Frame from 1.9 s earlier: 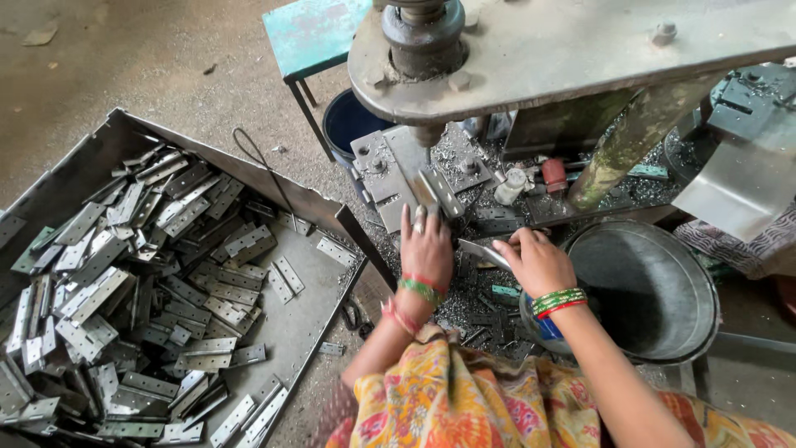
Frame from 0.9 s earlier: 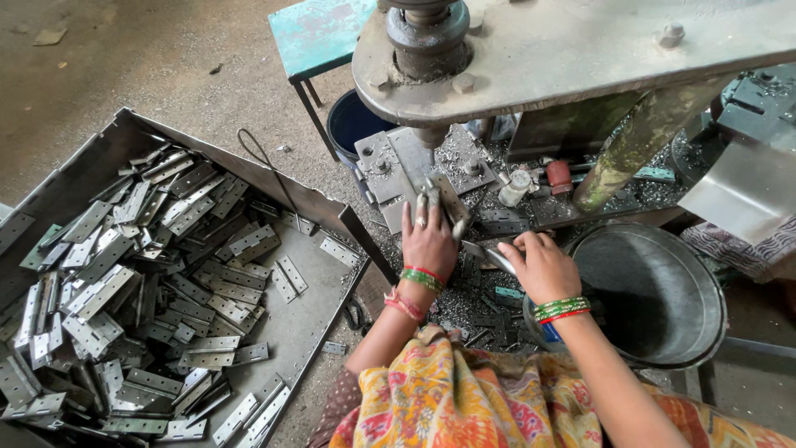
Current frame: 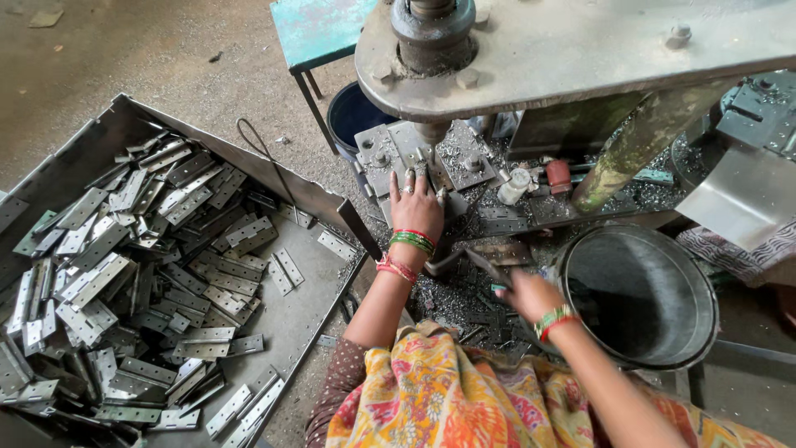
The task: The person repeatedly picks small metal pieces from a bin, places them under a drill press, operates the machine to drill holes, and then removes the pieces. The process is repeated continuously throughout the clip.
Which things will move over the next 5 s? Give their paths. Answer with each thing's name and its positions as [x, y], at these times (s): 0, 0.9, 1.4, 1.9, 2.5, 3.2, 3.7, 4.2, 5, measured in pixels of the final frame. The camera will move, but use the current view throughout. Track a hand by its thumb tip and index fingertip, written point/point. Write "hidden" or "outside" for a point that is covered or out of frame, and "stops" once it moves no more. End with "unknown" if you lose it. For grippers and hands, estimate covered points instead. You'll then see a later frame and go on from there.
metal drill press lever: [489, 268] [494, 248] [513, 260] [518, 255] [517, 258] [501, 262] [496, 264] [496, 253] [496, 263]
steel hinge: [423, 165] [421, 136] [414, 141] [414, 141] [414, 141] [414, 141] [414, 141] [414, 141] hidden
steel hinge: [285, 270] [285, 270] [285, 270] [318, 281] [319, 287] [437, 197] [431, 184] [430, 171] [415, 145]
left hand: [441, 193]/[428, 182] [437, 179]/[431, 178] [384, 216]/[375, 205] [337, 284]/[330, 282] [318, 276]/[311, 274] [458, 224]/[427, 198] [453, 206]/[435, 199] [445, 200]/[435, 202] [434, 189]/[428, 193]
right hand: [496, 293]/[517, 287] [504, 273]/[524, 269] [519, 281]/[541, 279] [524, 279]/[552, 276] [521, 280]/[549, 279] [507, 283]/[530, 278] [503, 287]/[519, 281] [507, 282]/[525, 278] [502, 293]/[524, 292]

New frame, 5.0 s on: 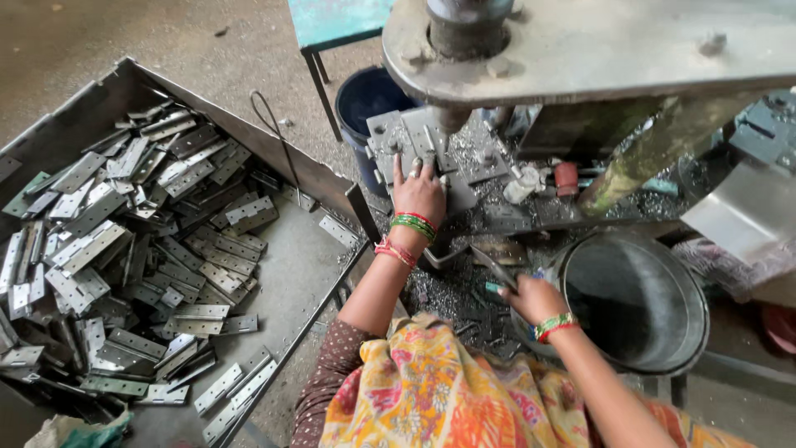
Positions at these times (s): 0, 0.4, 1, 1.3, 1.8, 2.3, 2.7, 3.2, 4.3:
metal drill press lever: [495, 268] [496, 276] [506, 264] [489, 257] [497, 261] [494, 277] [494, 274] [495, 272] [522, 254]
steel hinge: [428, 143] [425, 139] [473, 230] [441, 191] [449, 194] [442, 181] [440, 164] [431, 148] [440, 138]
left hand: [440, 189]/[433, 192] [441, 174]/[434, 174] [470, 254]/[467, 239] [449, 208]/[447, 205] [469, 219]/[443, 196] [454, 214]/[443, 210] [450, 192]/[442, 193] [435, 180]/[432, 180] [320, 234]/[293, 224]
right hand: [499, 297]/[520, 298] [501, 295]/[524, 297] [501, 264]/[525, 274] [503, 263]/[524, 274] [497, 270]/[523, 282] [499, 301]/[518, 301] [500, 296]/[519, 296] [496, 294]/[520, 294] [531, 280]/[561, 279]

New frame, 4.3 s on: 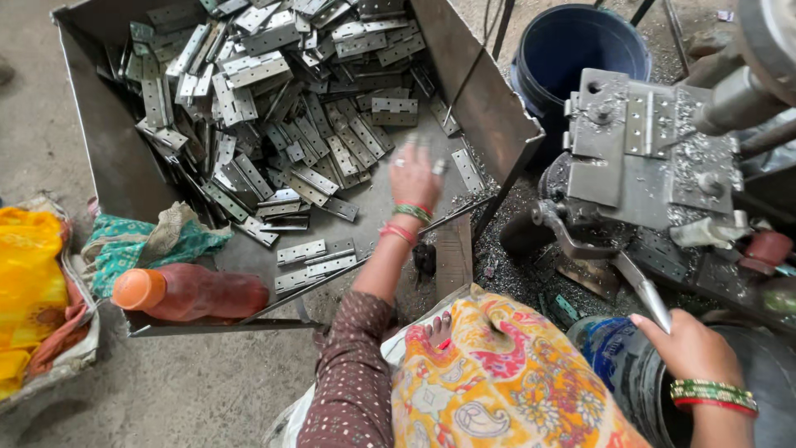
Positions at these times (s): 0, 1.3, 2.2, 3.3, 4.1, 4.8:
metal drill press lever: [642, 287] [655, 290] [653, 294] [634, 287] [621, 282] [613, 276]
steel hinge: hidden [416, 176] [403, 171] [518, 147] [619, 183] [619, 167]
left hand: [445, 160]/[425, 137] [420, 179]/[421, 173] [407, 179]/[404, 158] [505, 172]/[512, 157] [618, 213]/[608, 186] [619, 197]/[607, 180]
right hand: [639, 318]/[670, 334] [648, 316]/[683, 336] [645, 321]/[679, 340] [629, 313]/[656, 326] [615, 309]/[635, 314] [611, 311]/[625, 316]

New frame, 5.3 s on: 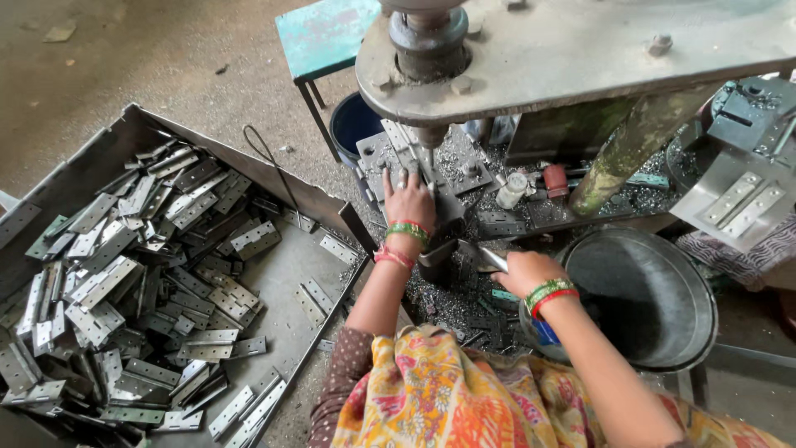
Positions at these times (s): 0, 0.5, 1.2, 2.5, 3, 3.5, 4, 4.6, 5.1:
steel hinge: [419, 167] [414, 159] [440, 197] [429, 201] [427, 182] [421, 172] [418, 176] [416, 157] [407, 145]
left hand: [426, 195]/[424, 188] [428, 195]/[421, 198] [446, 234]/[442, 220] [451, 231]/[428, 202] [440, 211]/[425, 195] [441, 197]/[422, 190] [437, 198]/[423, 195] [430, 184]/[418, 180] [425, 189]/[420, 189]
right hand: [498, 281]/[516, 277] [496, 287]/[512, 281] [497, 248]/[516, 253] [498, 251]/[515, 257] [494, 259]/[516, 264] [494, 283]/[513, 278] [492, 285]/[510, 278] [497, 281]/[515, 277] [497, 281]/[517, 278]

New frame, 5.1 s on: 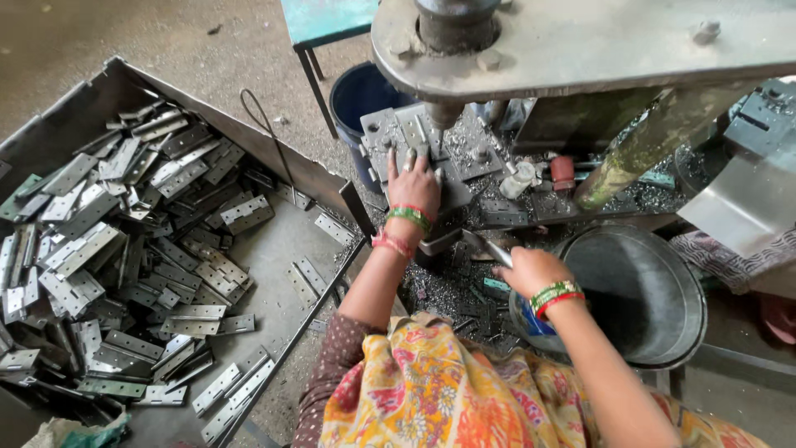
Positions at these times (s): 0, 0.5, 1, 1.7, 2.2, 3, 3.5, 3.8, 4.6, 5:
metal drill press lever: [490, 249] [509, 259] [514, 251] [497, 261] [494, 260] [492, 262] [490, 262] [491, 257] [491, 268] [492, 254]
steel hinge: [307, 280] [307, 280] [296, 245] [387, 180] [427, 189] [443, 185] [441, 185] [442, 181] [435, 161] [428, 148]
left hand: [434, 179]/[428, 179] [400, 211]/[394, 196] [305, 254]/[296, 232] [391, 196]/[381, 179] [437, 225]/[441, 204] [467, 212]/[465, 199] [461, 221]/[451, 201] [453, 212]/[439, 201] [441, 191]/[433, 189] [431, 182]/[427, 181]
right hand: [499, 278]/[519, 276] [514, 280]/[537, 277] [518, 277]/[548, 276] [501, 283]/[526, 280] [501, 282]/[522, 278] [500, 285]/[522, 280] [497, 286]/[520, 280] [498, 283]/[515, 278] [500, 287]/[515, 285] [499, 281]/[520, 280]

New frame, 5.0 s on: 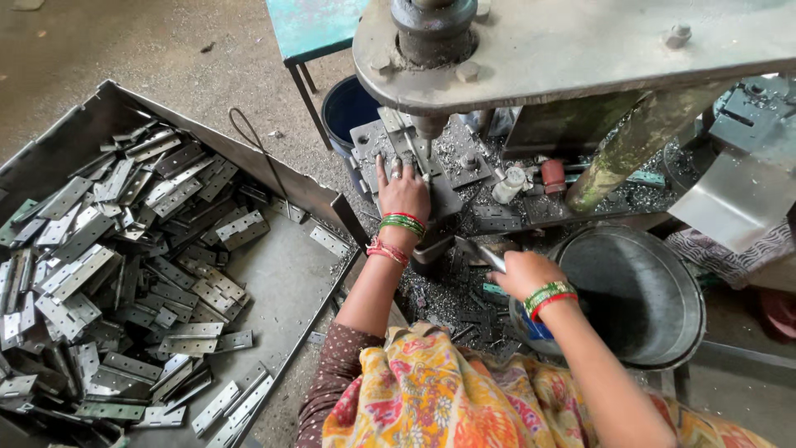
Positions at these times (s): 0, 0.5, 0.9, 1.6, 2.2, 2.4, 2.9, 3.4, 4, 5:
metal drill press lever: [484, 254] [480, 256] [483, 272] [485, 251] [483, 256] [482, 256] [482, 259] [484, 275] [484, 274] [486, 268]
steel hinge: [413, 152] [413, 157] [412, 153] [421, 157] [426, 201] [414, 178] [421, 196] [426, 186] [424, 181] [414, 144]
left hand: [419, 185]/[415, 185] [420, 193]/[415, 196] [425, 191]/[418, 191] [431, 201]/[428, 195] [419, 210]/[411, 200] [422, 194]/[414, 187] [431, 227]/[412, 200] [442, 207]/[423, 198] [441, 206]/[424, 199] [427, 183]/[418, 184]
right hand: [492, 281]/[513, 279] [488, 282]/[507, 280] [489, 293]/[509, 290] [491, 270]/[517, 276] [484, 269]/[513, 276] [483, 269]/[513, 278] [484, 277]/[508, 277] [490, 294]/[512, 294] [488, 297]/[508, 296] [491, 289]/[513, 290]

